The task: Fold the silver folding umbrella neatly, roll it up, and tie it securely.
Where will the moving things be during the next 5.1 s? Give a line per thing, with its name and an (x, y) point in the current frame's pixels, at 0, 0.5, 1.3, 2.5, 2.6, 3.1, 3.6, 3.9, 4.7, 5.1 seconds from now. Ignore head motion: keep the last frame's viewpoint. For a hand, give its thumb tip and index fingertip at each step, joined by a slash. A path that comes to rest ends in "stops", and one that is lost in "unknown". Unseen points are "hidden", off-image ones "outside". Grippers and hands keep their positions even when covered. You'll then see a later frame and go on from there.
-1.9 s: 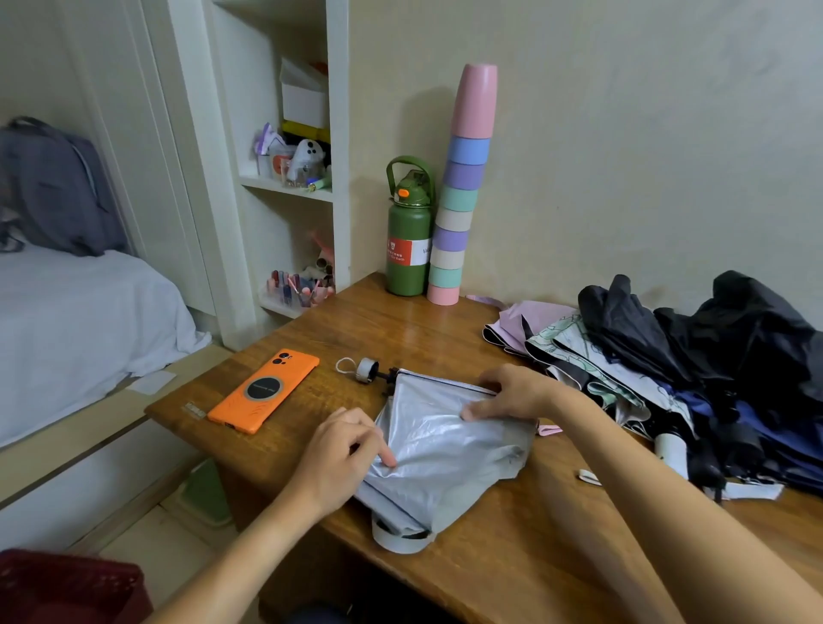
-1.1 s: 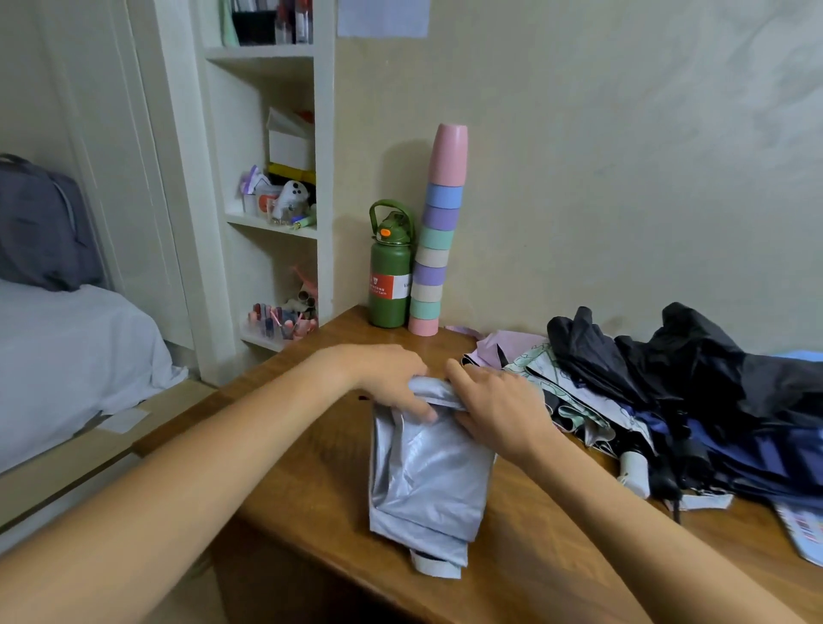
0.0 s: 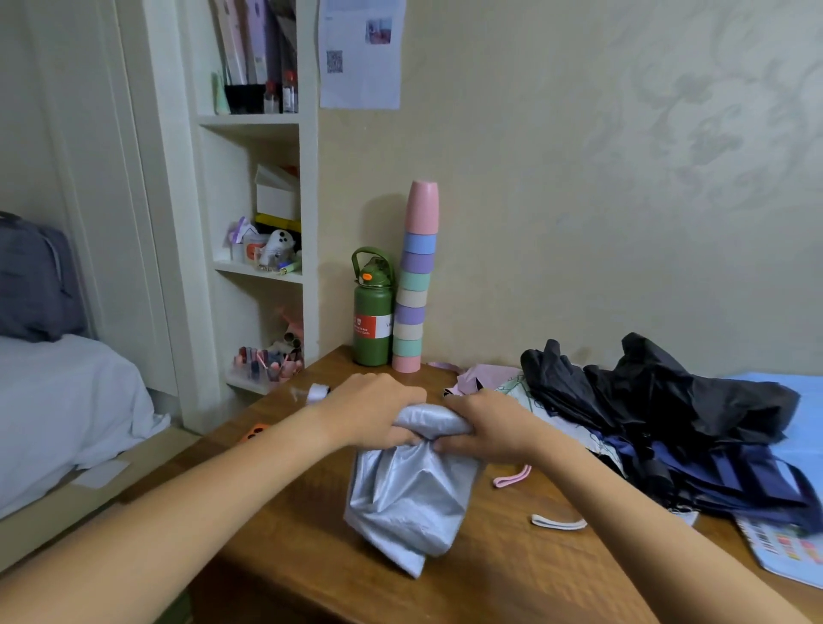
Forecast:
silver folding umbrella: (419, 450) (413, 455) (413, 462) (398, 438) (396, 438) (390, 434) (377, 434) (378, 435) (413, 459) (416, 468)
left hand: (420, 436)/(405, 418) (408, 439)/(397, 418) (416, 466)/(404, 434) (401, 429)/(376, 422) (395, 427)/(369, 419) (390, 428)/(367, 427) (378, 428)/(355, 440) (376, 439)/(360, 444) (405, 473)/(394, 450) (398, 450)/(401, 438)
right hand: (432, 446)/(456, 426) (439, 470)/(462, 446) (429, 465)/(458, 450) (442, 452)/(455, 459) (454, 442)/(459, 455) (452, 445)/(450, 424) (420, 468)/(429, 477) (415, 472)/(418, 471) (438, 463)/(437, 440) (419, 503)/(431, 475)

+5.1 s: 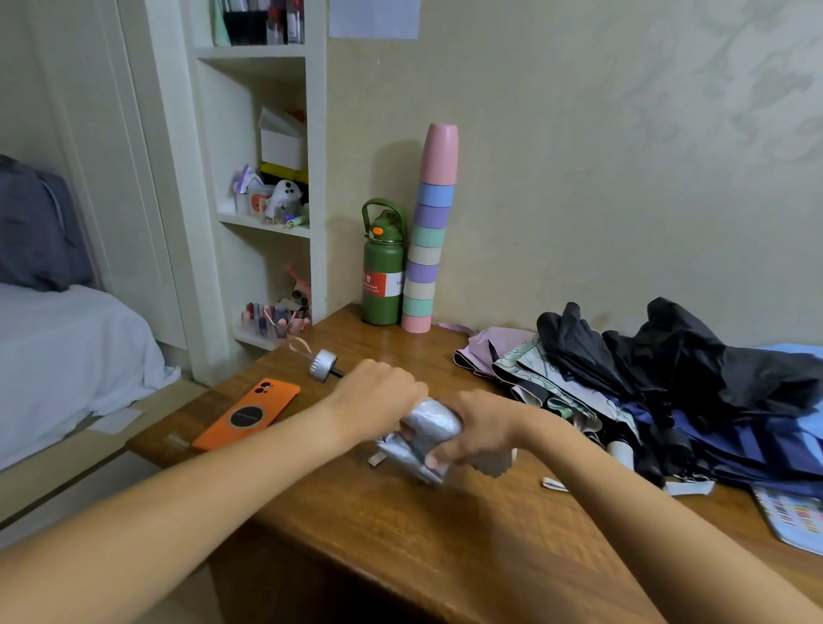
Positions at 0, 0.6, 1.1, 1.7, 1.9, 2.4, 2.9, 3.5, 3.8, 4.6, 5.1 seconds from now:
silver folding umbrella: (427, 427) (422, 420) (414, 448) (449, 428) (436, 396) (411, 369) (405, 380) (429, 397) (434, 404) (436, 396) (440, 396)
left hand: (408, 409)/(412, 397) (401, 417)/(407, 401) (392, 445)/(387, 428) (418, 454)/(411, 449) (424, 441)/(413, 434) (424, 407)/(403, 414) (382, 409)/(377, 395) (398, 437)/(408, 392) (420, 436)/(426, 393) (422, 427)/(419, 402) (424, 445)/(420, 381)
right hand: (429, 463)/(442, 435) (421, 457)/(444, 435) (401, 406)/(415, 429) (447, 425)/(454, 424) (457, 385)/(427, 408) (449, 399)/(440, 435) (418, 397)/(423, 438) (431, 384)/(433, 417) (434, 395)/(431, 425) (447, 415)/(441, 427) (435, 400)/(436, 425)

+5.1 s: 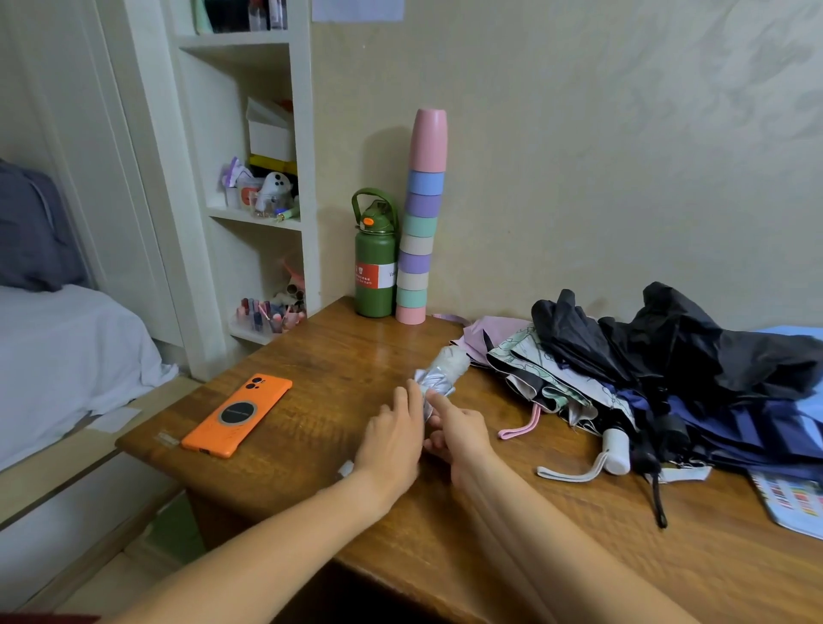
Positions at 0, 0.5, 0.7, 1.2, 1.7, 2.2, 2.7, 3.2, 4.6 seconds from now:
silver folding umbrella: (432, 387) (438, 401) (444, 399) (428, 444) (442, 446) (461, 441) (453, 433) (459, 433) (434, 433)
left hand: (417, 437)/(411, 373) (430, 437)/(415, 390) (432, 437)/(419, 421) (381, 442)/(402, 421) (417, 457)/(412, 435) (389, 383)/(407, 416) (371, 372)/(387, 405) (376, 377)/(397, 404) (383, 392)/(366, 425)
right hand: (427, 391)/(428, 417) (459, 390)/(438, 401) (459, 355)/(443, 376) (413, 407)/(423, 401) (433, 460)/(445, 443) (418, 455)/(416, 426) (386, 431)/(394, 409) (388, 434)/(392, 415) (468, 393)/(479, 430)

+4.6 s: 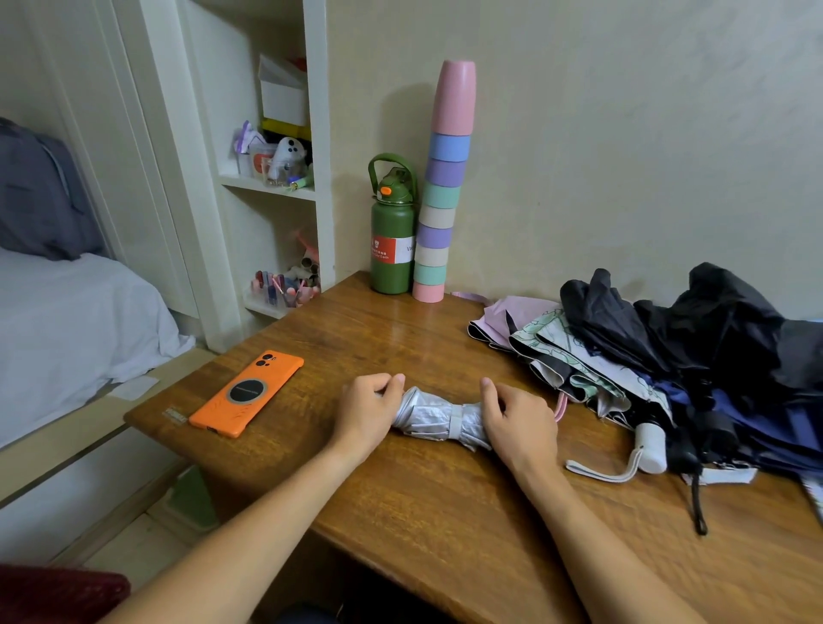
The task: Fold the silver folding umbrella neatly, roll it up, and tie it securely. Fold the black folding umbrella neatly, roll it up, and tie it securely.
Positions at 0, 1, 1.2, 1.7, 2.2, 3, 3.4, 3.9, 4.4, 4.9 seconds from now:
silver folding umbrella: (453, 422) (595, 457) (712, 506) outside outside stops
black folding umbrella: (705, 333) (705, 333) (705, 333) (705, 333) (700, 339) (671, 309) (539, 381) (516, 373) stops
left hand: (398, 375)/(379, 409) (522, 462)/(540, 428) (631, 498)/(657, 466) (730, 532)/(777, 504) (647, 458)/(665, 433) (587, 377)/(592, 383) (503, 351)/(517, 381) (483, 387)/(472, 379) (451, 353)/(462, 362) (446, 369)/(465, 372)
right hand: (490, 380)/(500, 419) (562, 431)/(582, 452) (689, 473)/(714, 501) outside (714, 403)/(730, 418) (747, 383)/(748, 385) (639, 434)/(639, 424) (613, 427)/(612, 387) (549, 422)/(561, 400) (495, 480)/(506, 429)

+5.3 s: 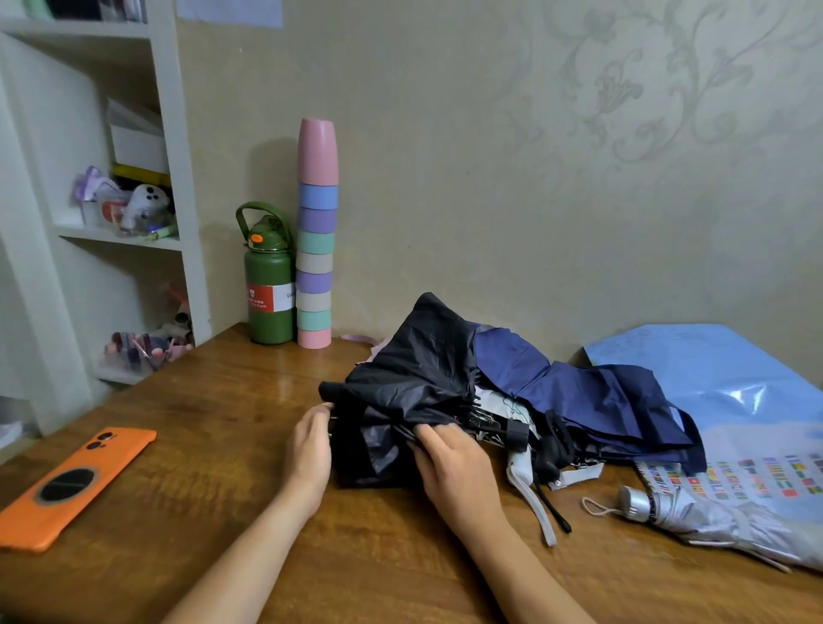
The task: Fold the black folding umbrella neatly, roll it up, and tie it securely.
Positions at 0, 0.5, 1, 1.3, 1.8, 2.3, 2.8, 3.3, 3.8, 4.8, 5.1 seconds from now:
black folding umbrella: (404, 392) (407, 390) (405, 391) (407, 389) (400, 367) (392, 402) (372, 412) (371, 418) (362, 417) stops
left hand: (323, 408)/(340, 405) (384, 443)/(401, 408) (357, 425)/(358, 391) (367, 427)/(367, 402) (310, 384)/(325, 357) (331, 400)/(343, 371) (342, 408)/(359, 402) (355, 444)/(369, 437) (308, 461)/(301, 411) (309, 467)/(306, 419) (302, 460)/(298, 416)
right hand: (417, 441)/(421, 440) (430, 429)/(438, 410) (418, 423)/(414, 379) (445, 438)/(425, 379) (457, 401)/(436, 364) (454, 461)/(427, 408) (416, 443)/(390, 411) (426, 470)/(393, 420) (365, 510)/(367, 460) (370, 494)/(371, 469) (378, 477)/(381, 460)

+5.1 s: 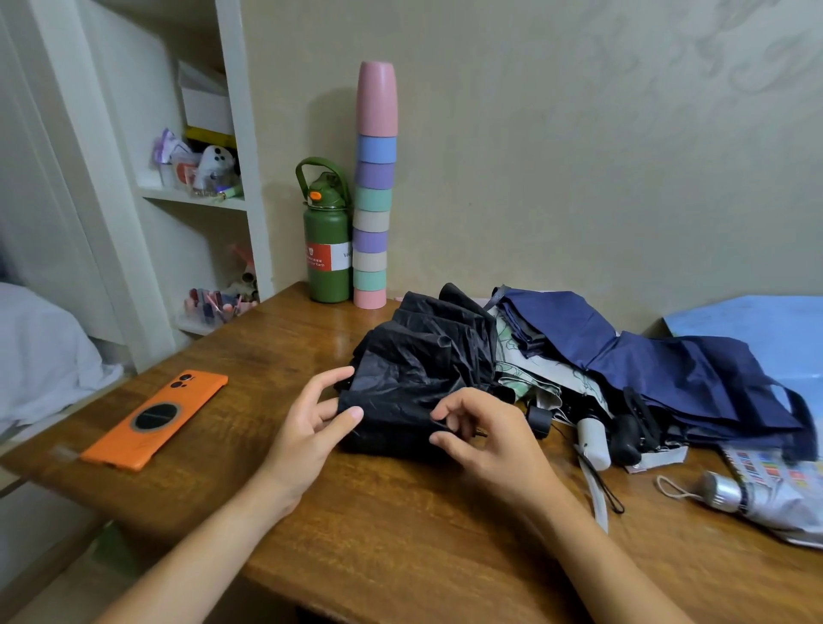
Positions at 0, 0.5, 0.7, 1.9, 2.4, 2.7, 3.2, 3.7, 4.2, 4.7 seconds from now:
left hand: (359, 413)/(355, 370) (348, 403)/(350, 363) (351, 400)/(352, 366) (395, 451)/(408, 443) (384, 432)/(391, 399) (399, 449)/(393, 404) (401, 456)/(400, 410) (346, 383)/(354, 398) (373, 418)/(374, 381) (354, 399)/(362, 394)
right hand: (434, 436)/(438, 418) (417, 442)/(432, 413) (419, 443)/(427, 429) (428, 448)/(431, 407) (414, 484)/(422, 414) (417, 478)/(424, 418) (433, 437)/(463, 413) (426, 429)/(419, 432) (426, 422)/(427, 397) (437, 418)/(440, 411)

